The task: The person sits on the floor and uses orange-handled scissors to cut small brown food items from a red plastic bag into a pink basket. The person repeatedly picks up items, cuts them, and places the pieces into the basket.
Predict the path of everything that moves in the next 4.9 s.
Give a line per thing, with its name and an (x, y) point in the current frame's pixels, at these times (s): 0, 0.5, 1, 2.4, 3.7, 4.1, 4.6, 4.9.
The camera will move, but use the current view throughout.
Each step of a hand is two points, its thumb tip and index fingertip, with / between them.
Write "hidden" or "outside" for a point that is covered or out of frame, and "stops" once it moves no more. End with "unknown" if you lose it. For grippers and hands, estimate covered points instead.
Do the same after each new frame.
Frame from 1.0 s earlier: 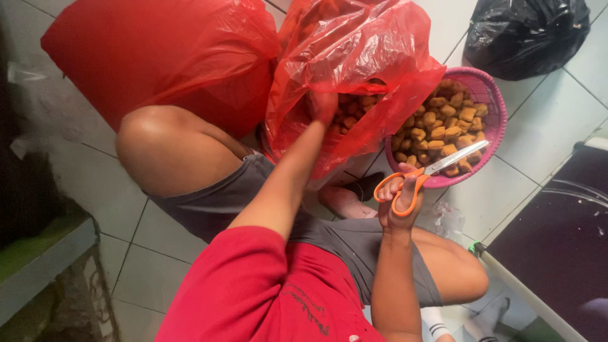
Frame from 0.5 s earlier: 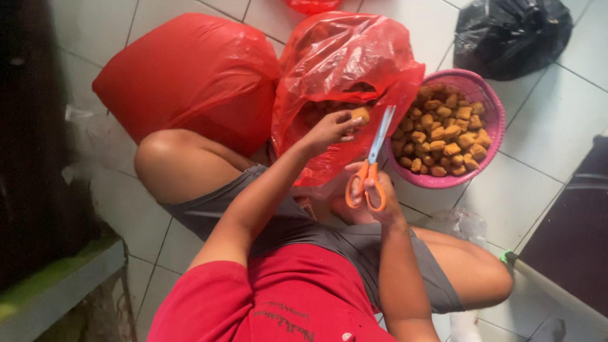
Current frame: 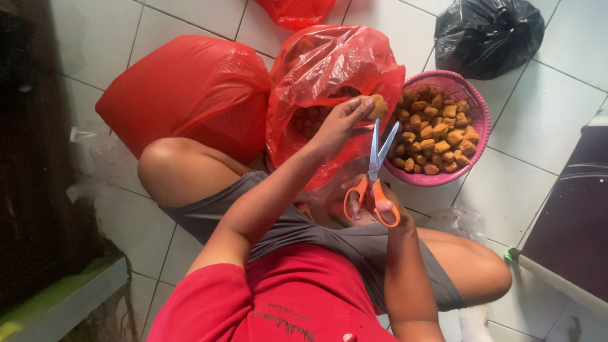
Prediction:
orange-handled scissors: (373, 173) (370, 176) (385, 166) (393, 156) (378, 172) (396, 168) (385, 166) (368, 168)
small brown fried food piece: (376, 105) (378, 135) (389, 135) hidden hidden hidden hidden hidden
small handful of brown fried food pieces: hidden hidden hidden hidden (373, 137) (437, 125) (381, 111) (370, 102)
left hand: (369, 101)/(382, 104) (382, 141)/(386, 141) (391, 132)/(398, 135) (312, 144)/(310, 130) (378, 143)/(381, 140) (446, 130)/(445, 127) (379, 102)/(396, 111) (364, 99)/(380, 86)
right hand: (385, 200)/(345, 185) (359, 192)/(348, 187) (370, 174)/(369, 179) (384, 156)/(373, 157) (355, 193)/(354, 180) (382, 198)/(367, 178) (398, 196)/(354, 175) (385, 199)/(341, 182)

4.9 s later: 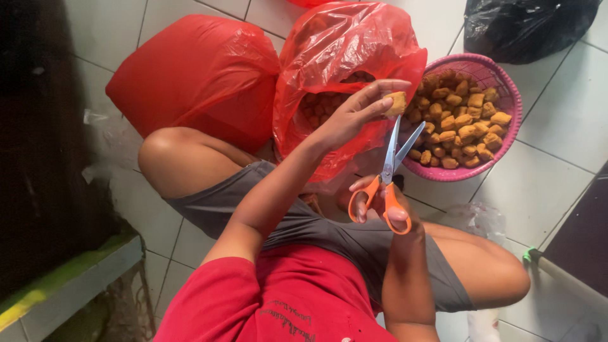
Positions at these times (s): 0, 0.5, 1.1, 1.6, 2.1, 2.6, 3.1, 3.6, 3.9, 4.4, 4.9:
orange-handled scissors: (387, 177) (396, 173) (467, 163) (435, 152) (421, 149) (422, 151) (414, 149) (367, 162) (372, 168) (378, 163) (450, 167)
small handful of brown fried food pieces: (395, 104) (404, 141) hidden hidden hidden hidden hidden hidden hidden hidden hidden
handful of brown fried food pieces: hidden hidden hidden hidden hidden hidden hidden (355, 92) (358, 94) (371, 119) (460, 119)
left hand: (389, 100)/(409, 85) (401, 147)/(415, 111) (466, 142)/(470, 120) (322, 126)/(318, 109) (327, 140)/(329, 121) (345, 149)/(350, 133) (346, 138)/(349, 128) (355, 91)/(364, 96) (361, 93)/(372, 91) (377, 129)/(380, 116) (461, 129)/(466, 114)
right hand: (403, 215)/(356, 187) (403, 214)/(366, 185) (459, 162)/(441, 157) (427, 152)/(413, 150) (415, 150)/(402, 149) (415, 150)/(402, 150) (405, 152)/(393, 151) (375, 192)/(343, 172) (380, 199)/(347, 179) (372, 192)/(365, 186) (428, 173)/(425, 176)

